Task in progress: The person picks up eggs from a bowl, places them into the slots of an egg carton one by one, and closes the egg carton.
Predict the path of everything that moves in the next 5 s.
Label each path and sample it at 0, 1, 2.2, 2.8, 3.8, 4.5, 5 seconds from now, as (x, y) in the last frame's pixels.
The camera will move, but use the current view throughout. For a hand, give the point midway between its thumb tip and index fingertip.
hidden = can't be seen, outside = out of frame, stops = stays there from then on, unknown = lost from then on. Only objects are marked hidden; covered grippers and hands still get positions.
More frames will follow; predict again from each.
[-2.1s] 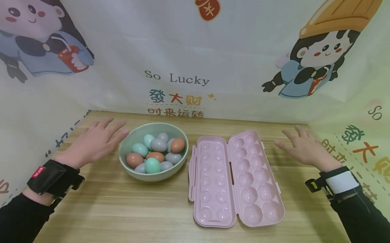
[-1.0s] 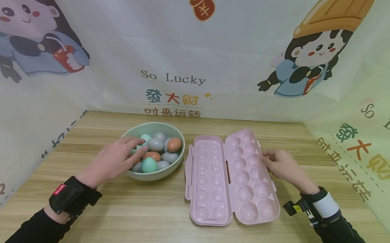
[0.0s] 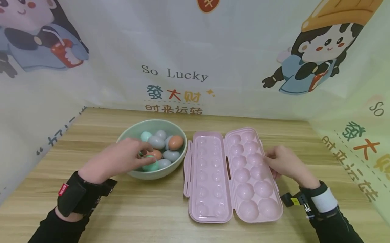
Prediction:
mint green egg: (151, 164) (151, 162) (150, 162) (150, 158) (156, 144) (164, 134) (188, 124)
left hand: (154, 156) (154, 161) (154, 162) (155, 156) (157, 144) (166, 134) (190, 126)
right hand: (253, 158) (255, 166) stops

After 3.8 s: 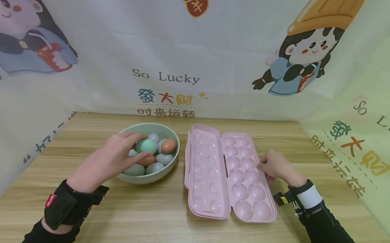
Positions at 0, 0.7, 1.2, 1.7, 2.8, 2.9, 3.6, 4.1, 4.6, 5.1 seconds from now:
mint green egg: (147, 147) (156, 137) (181, 126) (213, 122) (238, 132) (237, 133) (235, 139) (233, 141) stops
left hand: (149, 147) (158, 136) (182, 128) (210, 125) (229, 133) (228, 134) (227, 135) (227, 134) (227, 135) (224, 133)

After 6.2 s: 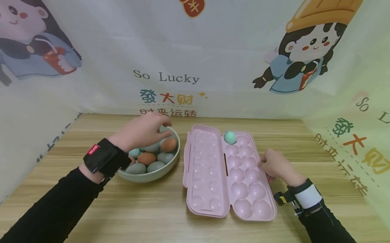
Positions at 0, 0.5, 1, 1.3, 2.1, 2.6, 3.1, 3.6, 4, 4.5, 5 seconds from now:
left hand: (171, 130) (164, 141) (166, 144) (168, 143) stops

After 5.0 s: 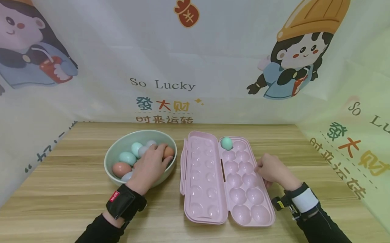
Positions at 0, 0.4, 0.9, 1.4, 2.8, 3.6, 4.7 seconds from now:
brown egg: (168, 153) (168, 152) (168, 152) (168, 151) (168, 145) (171, 144) (217, 135)
left hand: (167, 149) (166, 149) (166, 150) (167, 148) (168, 141) (171, 141) (212, 136)

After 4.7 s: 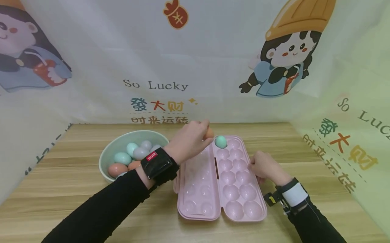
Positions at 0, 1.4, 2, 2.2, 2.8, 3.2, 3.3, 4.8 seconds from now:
brown egg: (209, 134) (232, 127) (236, 133) (237, 135) hidden hidden hidden hidden
left hand: (204, 135) (226, 127) (230, 132) (230, 132) (231, 133) (231, 134) (230, 135) (229, 140)

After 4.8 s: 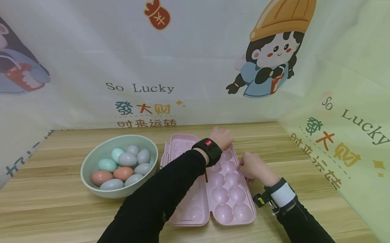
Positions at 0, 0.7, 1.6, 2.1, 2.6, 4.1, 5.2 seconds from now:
left hand: (219, 142) (219, 141) (219, 141) (219, 141) (219, 141) (200, 140) (127, 167)

